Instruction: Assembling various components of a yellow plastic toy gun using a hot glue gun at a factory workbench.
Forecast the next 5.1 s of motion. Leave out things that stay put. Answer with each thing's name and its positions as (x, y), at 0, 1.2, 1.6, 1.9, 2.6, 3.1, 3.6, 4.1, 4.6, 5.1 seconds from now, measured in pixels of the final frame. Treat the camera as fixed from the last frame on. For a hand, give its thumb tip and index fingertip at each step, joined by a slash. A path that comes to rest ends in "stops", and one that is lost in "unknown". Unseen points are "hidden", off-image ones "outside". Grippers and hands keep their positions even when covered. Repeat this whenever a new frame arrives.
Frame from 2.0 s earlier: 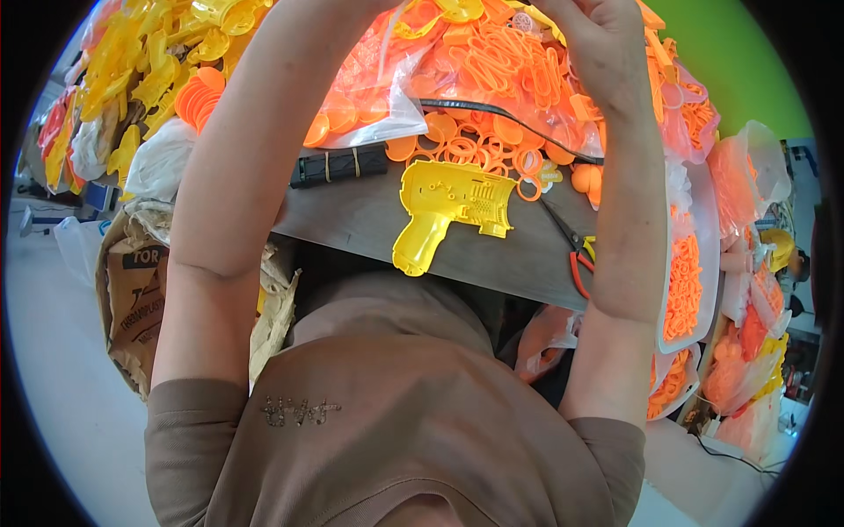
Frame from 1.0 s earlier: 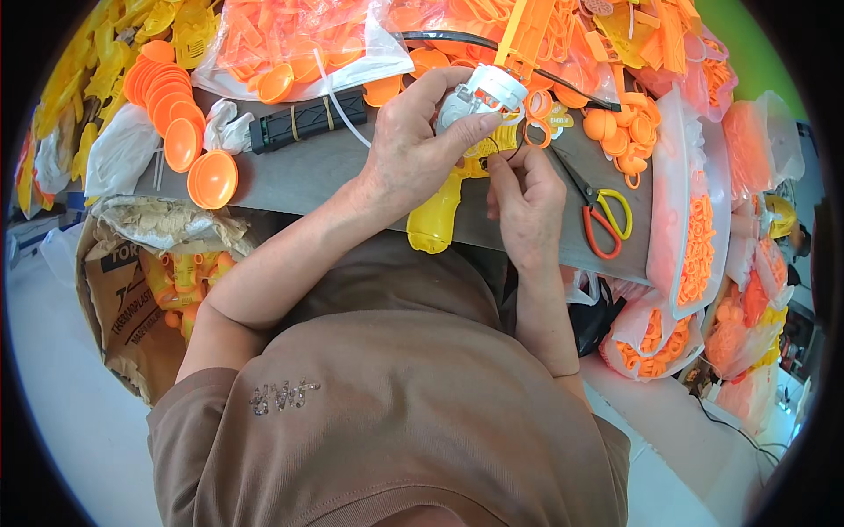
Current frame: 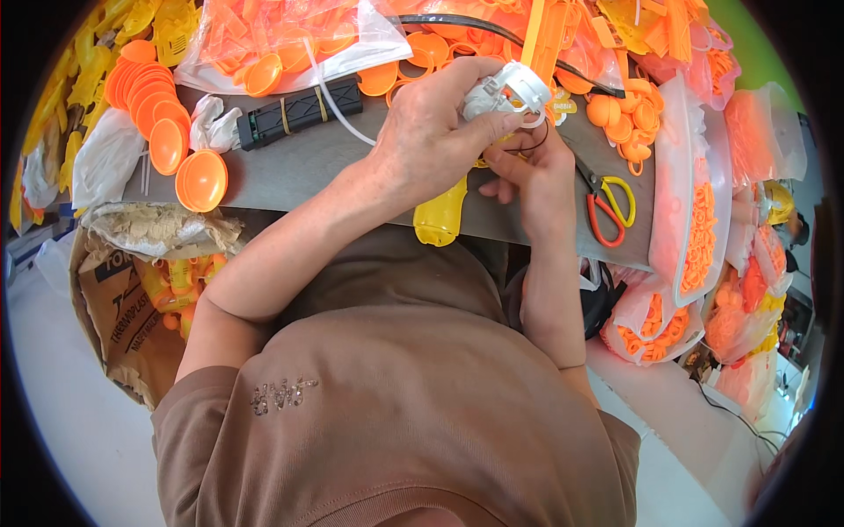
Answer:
white motor mechanism with tube: (508, 95) (520, 120) (525, 124) (532, 128) (536, 138) (513, 122) (508, 129) (496, 131) (497, 128) (505, 127)
orange rectangular battery compartment: (546, 34) (549, 48) (552, 50) (552, 83) (469, 112) (407, 141) (422, 135) (426, 129) (435, 125) (439, 127)
left hand: (507, 117)/(492, 73) (510, 146)/(519, 91) (513, 264)/(558, 223) (537, 81)/(576, 64) (451, 63)/(483, 53) (421, 163)/(430, 112) (427, 154)/(437, 121) (430, 141)/(425, 104) (437, 129)/(428, 114) (454, 125)/(443, 98)
right hand: (496, 145)/(504, 133) (540, 125)/(551, 88) (560, 125)/(561, 97) (574, 131)/(560, 103) (589, 140)/(563, 104) (542, 121)/(541, 103) (538, 133)/(535, 113) (515, 132)/(525, 112) (520, 129)/(525, 110) (536, 128)/(532, 112)

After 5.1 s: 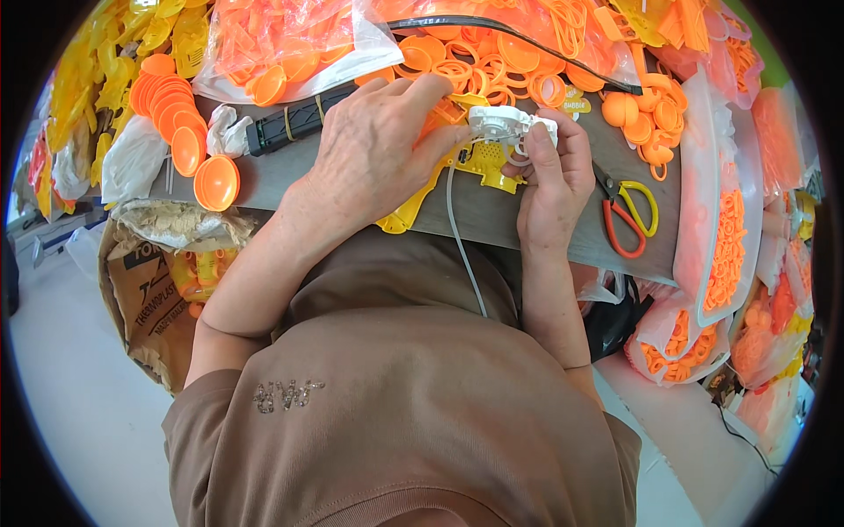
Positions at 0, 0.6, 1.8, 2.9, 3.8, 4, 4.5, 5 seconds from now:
white motor mechanism with tube: (509, 128) (509, 126) (495, 128) (497, 114) (479, 111) (477, 112) (501, 155) (480, 158)
orange rectangular battery compartment: (435, 129) (432, 160) (417, 171) (415, 155) hidden hidden (374, 245) (374, 245)
left hand: (450, 127)/(438, 100) (441, 125)/(446, 94) (422, 136)/(437, 98) (444, 145)/(449, 107) (447, 146)/(446, 142) (445, 158)/(450, 151) (451, 162)/(486, 129) (425, 157)/(468, 115)
right hand: (541, 127)/(539, 111) (540, 127)/(538, 111) (523, 126)/(524, 111) (525, 120)/(524, 111) (472, 119)/(487, 88) (476, 117)/(491, 87) (467, 145)/(479, 103) (479, 220)/(490, 134)

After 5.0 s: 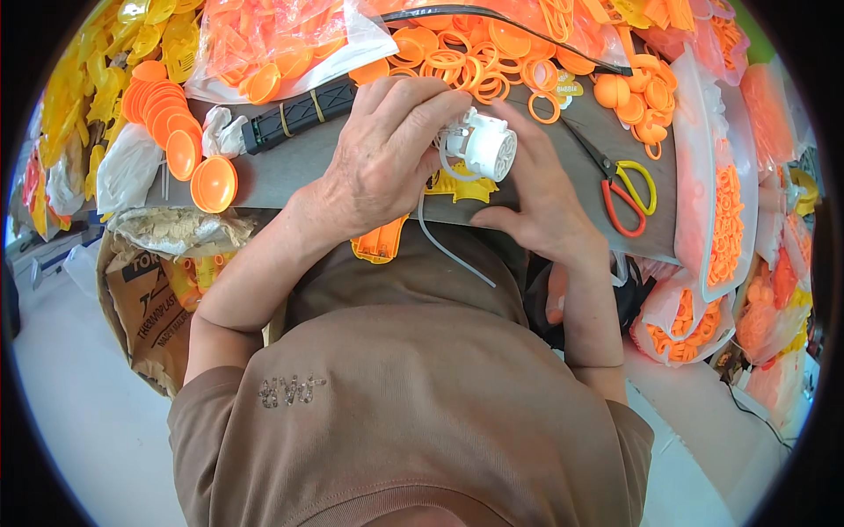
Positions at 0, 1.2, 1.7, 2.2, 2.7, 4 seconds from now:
yellow toy gun shell half: (452, 184) (446, 105) (437, 98) (437, 102) (458, 144) (422, 115)
white motor mechanism with tube: (480, 142) (427, 58) (416, 58) (430, 58) (480, 101) (475, 93)
orange rectangular battery compartment: (380, 237) (377, 164) (375, 163) (375, 166) (385, 209) (401, 142)
left hand: (424, 145)/(466, 99) (422, 95)/(425, 32) (403, 112)/(407, 47) (414, 99)/(421, 34) (436, 120)/(464, 68) (444, 254)/(453, 244)
right hand: (481, 207)/(487, 119) (434, 126)/(485, 26) (437, 117)/(479, 28) (437, 122)/(485, 35) (469, 161)/(520, 81) (628, 206)/(631, 169)

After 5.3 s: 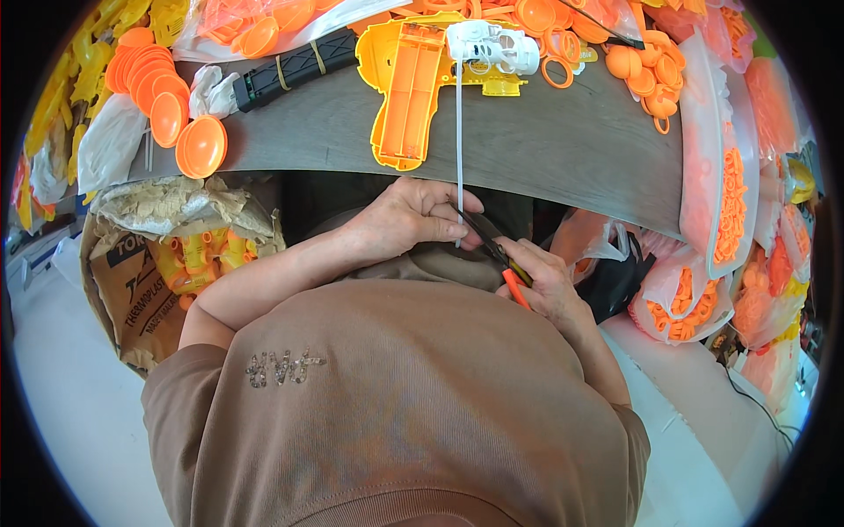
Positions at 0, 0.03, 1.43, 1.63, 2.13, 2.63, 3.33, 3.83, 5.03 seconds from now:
scissors with red and yellow handles: (502, 261) (502, 261) (617, 134) (617, 134) (617, 134) (617, 134) (617, 134) hidden hidden
white plastic bag: (111, 142) (111, 142) (111, 142) (111, 142) (111, 142) (111, 142) (111, 142) (125, 130) (114, 139)
left hand: (462, 230)/(479, 209) (462, 231)/(479, 210) (115, 126)/(110, 118) (113, 128)/(105, 120) (158, 143)/(146, 132) (149, 143)/(150, 141) (139, 151)/(132, 148) (109, 132)/(105, 134) (107, 133)/(102, 121)
right hand: (497, 289)/(495, 242) (498, 285)/(495, 243) (547, 169)/(546, 138) (490, 184)/(482, 163) (477, 188)/(469, 168) (451, 187)/(435, 167) (426, 164)/(396, 138) (165, 130)/(160, 121) (107, 124)/(107, 115)

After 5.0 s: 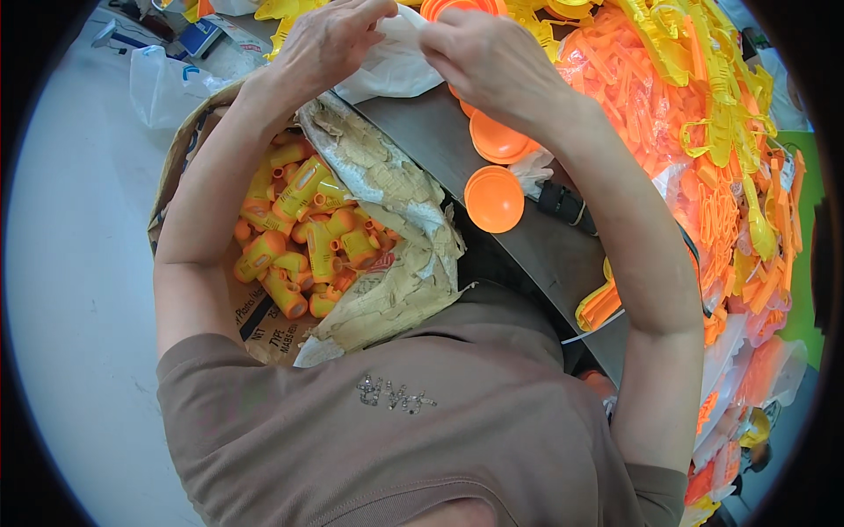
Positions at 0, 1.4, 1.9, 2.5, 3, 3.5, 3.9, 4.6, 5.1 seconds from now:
white plastic bag: (393, 59) (398, 49) (384, 38) (378, 32) (378, 35) (370, 25) (409, 42) stops
left hand: (376, 37)/(385, 20) (389, 75)/(378, 67) (347, 51)/(325, 45) (328, 46)/(311, 43) (343, 60)/(325, 46) (318, 46)/(300, 37) (350, 41)/(354, 11) (610, 285)/(645, 293) (615, 313)/(651, 305)
right hand: (428, 50)/(435, 43) (413, 24)/(436, 26) outside (434, 6)/outside (427, 15)/(425, 16) outside (544, 16)/(540, 26) (538, 365)/(550, 343) (588, 383)/(599, 368)

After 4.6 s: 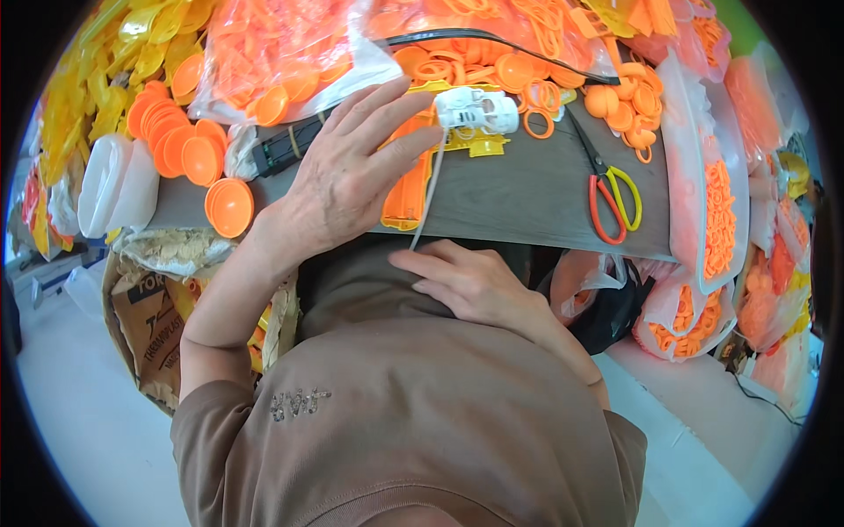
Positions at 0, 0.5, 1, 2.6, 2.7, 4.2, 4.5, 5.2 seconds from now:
translucent plastic cap: hidden hidden hidden (596, 172) (578, 173) (510, 163) (502, 160) (499, 226)
left hand: (395, 162)/(435, 130) (437, 179)/(461, 134) (529, 220)/(544, 205) (520, 166)/(525, 156) (524, 169)/(527, 159) (483, 157)/(489, 155) (474, 152)/(483, 143) (497, 234)/(515, 193)
right hand: (424, 289)/(408, 261) (501, 268)/(488, 246) (551, 227)/(560, 187) (641, 163)/(624, 144) (616, 170)/(596, 148) (498, 191)/(521, 139) (488, 180)/(514, 135) (496, 221)/(492, 208)

